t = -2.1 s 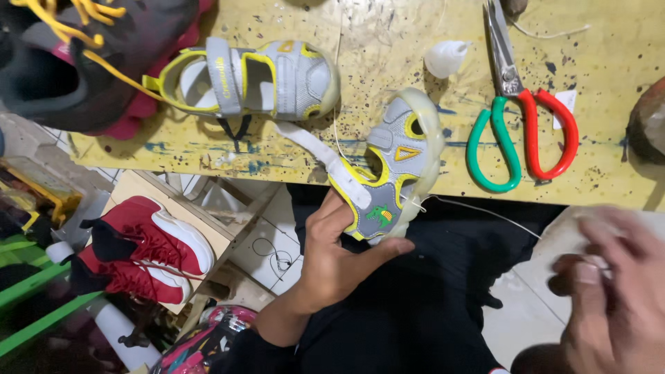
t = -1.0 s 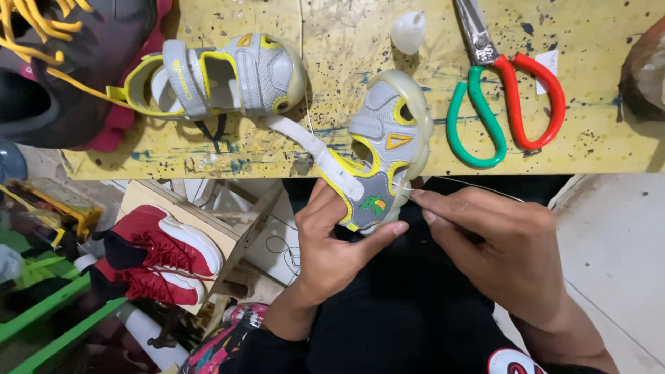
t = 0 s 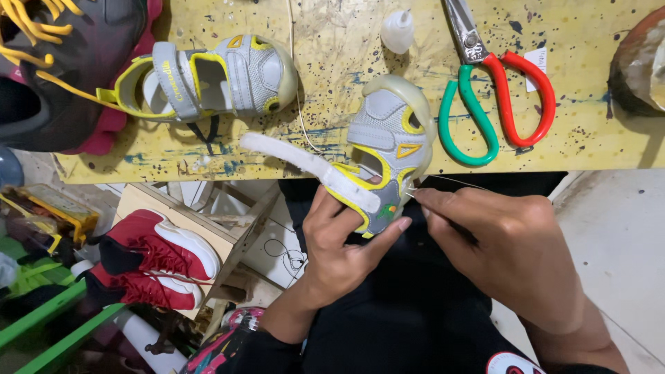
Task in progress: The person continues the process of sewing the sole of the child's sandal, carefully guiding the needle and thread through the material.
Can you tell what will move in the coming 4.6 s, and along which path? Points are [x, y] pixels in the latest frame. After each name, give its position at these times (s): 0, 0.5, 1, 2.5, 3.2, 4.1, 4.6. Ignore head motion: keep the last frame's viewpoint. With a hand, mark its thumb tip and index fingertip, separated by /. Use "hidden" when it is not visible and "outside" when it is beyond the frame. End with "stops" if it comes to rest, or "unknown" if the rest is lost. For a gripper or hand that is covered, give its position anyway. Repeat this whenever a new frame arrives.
grey and yellow child's sandal: [384, 161] [384, 160] [372, 165] [408, 179] [385, 170] [366, 181] [368, 179]
white sewing thread: [453, 181] [453, 181] [453, 181] [352, 177] [298, 142] [304, 150] [306, 148]
left hand: [406, 217]/[386, 209] [402, 219]/[387, 208] [394, 223]/[372, 210] [411, 209]/[414, 211] [371, 203]/[384, 183] [360, 214]/[373, 197] [369, 212]/[374, 195]
right hand: [437, 208]/[416, 193] [423, 209]/[413, 198] [413, 214]/[408, 203] [434, 194]/[440, 212] [429, 198]/[438, 203] [411, 198]/[432, 218] [415, 187]/[419, 201]

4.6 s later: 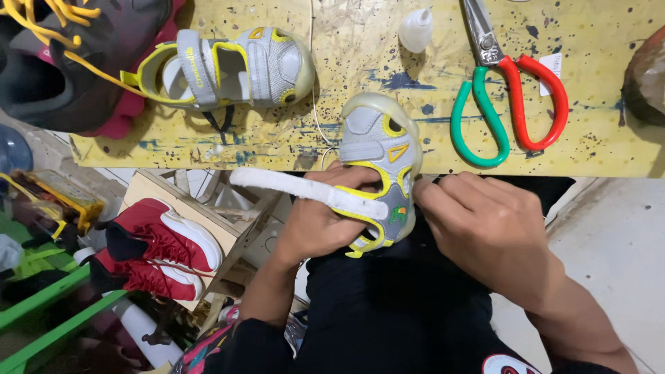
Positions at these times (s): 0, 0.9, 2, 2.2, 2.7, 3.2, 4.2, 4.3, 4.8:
grey and yellow child's sandal: [378, 172] [371, 170] [386, 179] [389, 182] [397, 172] [391, 173] [379, 170] [379, 168] [362, 162]
sewing awl with dark handle: hidden hidden [471, 241] [474, 245] [488, 233] [524, 256] hidden hidden hidden
white sewing thread: [322, 135] [322, 136] [462, 226] [464, 223] [465, 217] [451, 222] [465, 181] [460, 182] [418, 196]
left hand: [377, 205]/[384, 189] [409, 221]/[388, 184] [420, 230]/[400, 227] [430, 230]/[397, 238] [439, 210]/[408, 221] [428, 213]/[396, 215] [381, 211]/[378, 181] [377, 216]/[373, 175] [339, 213]/[354, 186]
right hand: [425, 182]/[428, 196] [427, 185]/[418, 199] [495, 230]/[491, 242] [490, 224]/[479, 224] [493, 218]/[487, 226] [483, 283]/[476, 223] [576, 251]/[580, 248] [575, 252]/[570, 240] [376, 208]/[414, 191]

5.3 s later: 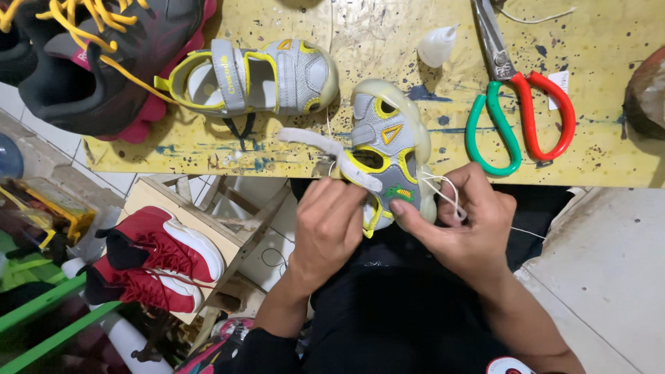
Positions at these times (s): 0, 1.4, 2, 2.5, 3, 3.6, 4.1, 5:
grey and yellow child's sandal: [390, 158] [396, 156] [397, 155] [395, 154] [401, 154] [410, 156] [413, 153] [418, 150]
sewing awl with dark handle: hidden hidden hidden hidden hidden [472, 208] [472, 216] [470, 231]
white sewing thread: [447, 191] [456, 192] [432, 193] [432, 192] [437, 190] [434, 193] [466, 193] [466, 193]
left hand: [353, 193]/[364, 199] [373, 199]/[361, 215] [372, 200]/[350, 210] [370, 196]/[356, 209] [376, 198]/[351, 213] [414, 230]/[375, 211] [411, 230]/[376, 219] [414, 227]/[393, 210]
right hand: [394, 203]/[451, 209] [392, 215]/[445, 192] [391, 206]/[434, 203] [392, 201]/[441, 205] [396, 208]/[443, 204] [441, 208]/[450, 194] [489, 237]/[473, 189] [448, 216]/[434, 200]

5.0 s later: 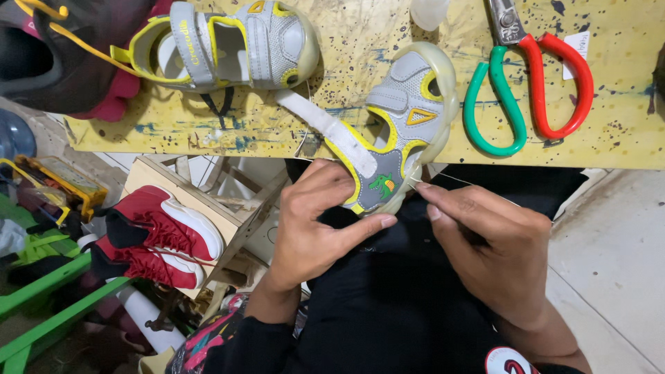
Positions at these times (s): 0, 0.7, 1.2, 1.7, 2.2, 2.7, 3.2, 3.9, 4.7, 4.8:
grey and yellow child's sandal: [403, 130] [417, 139] [422, 142] [426, 140] [431, 141] [431, 139] [510, 154] [489, 171] stops
sewing awl with dark handle: [457, 221] [474, 221] [469, 208] [470, 206] [470, 204] [471, 199] hidden hidden hidden hidden
white sewing thread: [457, 180] [457, 180] [317, 115] [313, 113] [309, 108] [329, 131] [407, 220] [380, 240] [387, 244] [388, 248]
left hand: [396, 216]/[374, 197] [404, 217]/[386, 211] [394, 210]/[389, 216] [398, 210]/[394, 210] [393, 215]/[395, 213] [396, 221]/[408, 205] [464, 294]/[455, 290] [408, 258]/[393, 186] [422, 250]/[396, 171] [421, 256]/[396, 173]
right hand: [434, 204]/[419, 187] [444, 205]/[431, 191] [440, 191]/[434, 181] [440, 184]/[439, 183] [438, 183]/[441, 180] [439, 182]/[444, 173] [469, 192]/[482, 187] [489, 187]/[502, 196] [515, 176]/[512, 194] [518, 177]/[513, 195]

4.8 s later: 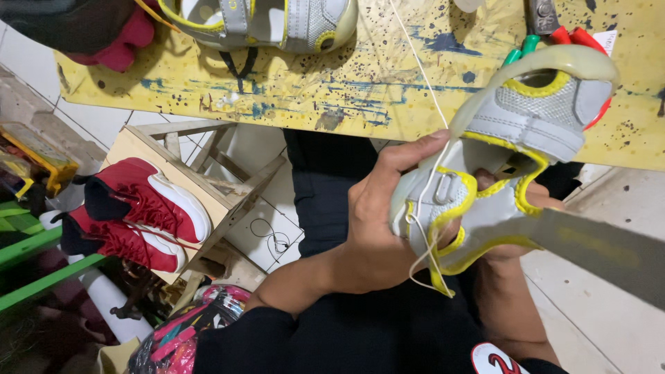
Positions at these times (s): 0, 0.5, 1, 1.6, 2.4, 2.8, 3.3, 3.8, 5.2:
grey and yellow child's sandal: [499, 161] [494, 159] [452, 127] [444, 130] [465, 152] [488, 157] [498, 157] [498, 156] [431, 138]
sewing awl with dark handle: hidden hidden [511, 232] [507, 241] [514, 244] hidden hidden hidden [501, 189]
white sewing thread: [418, 216] [409, 214] [353, 172] [342, 173] [361, 181] [384, 220] [411, 233] [410, 223] [370, 100]
left hand: [460, 220]/[435, 139] [459, 210]/[434, 138] [419, 200]/[424, 167] [413, 193]/[428, 179] [430, 217]/[406, 141] [446, 217]/[427, 143] [469, 206]/[440, 143] [470, 205]/[445, 144] [384, 198]/[392, 189]
right hand: [513, 178]/[508, 194] [505, 170]/[508, 191] [480, 198]/[471, 192] [472, 203]/[470, 193] [476, 209]/[475, 210] [492, 207]/[519, 234] [487, 196]/[510, 229] [482, 219]/[492, 197] [466, 182]/[479, 183]

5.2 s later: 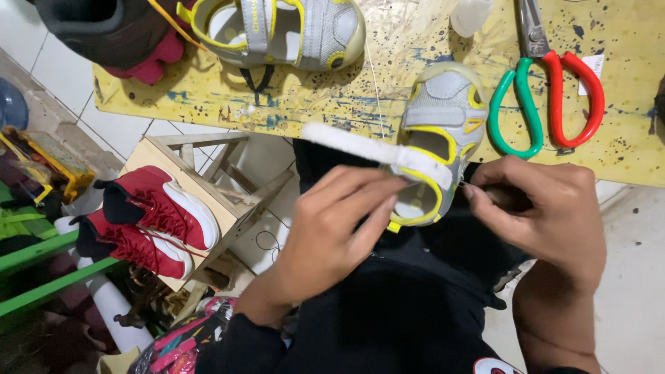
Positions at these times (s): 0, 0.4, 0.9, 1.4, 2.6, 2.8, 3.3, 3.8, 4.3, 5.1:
grey and yellow child's sandal: [434, 145] [428, 150] [438, 144] [429, 144] [446, 136] [442, 127] [455, 143] [458, 141] [457, 133] [448, 128]
sewing awl with dark handle: [501, 195] [487, 208] hidden hidden hidden hidden [505, 225] hidden hidden hidden
white sewing thread: [378, 109] [379, 110] [405, 191] [383, 106] [463, 193] [491, 203] [510, 191] [499, 185] [489, 200] [531, 175]
left hand: [389, 198]/[397, 190] [395, 193]/[403, 190] [405, 192]/[407, 201] [399, 192]/[398, 193] [444, 200]/[411, 179] [447, 194]/[406, 183] [413, 181]/[401, 194] [435, 207]/[422, 185] [466, 189]/[427, 195] [407, 178]/[389, 191]
right hand: [468, 189]/[480, 190] [464, 200]/[465, 193] [478, 195]/[481, 202] [461, 192]/[468, 198] [487, 202]/[479, 211] [530, 226]/[523, 233] [541, 203]/[535, 198] [522, 187]/[513, 191] [514, 213]/[508, 222] [511, 226]/[591, 192]

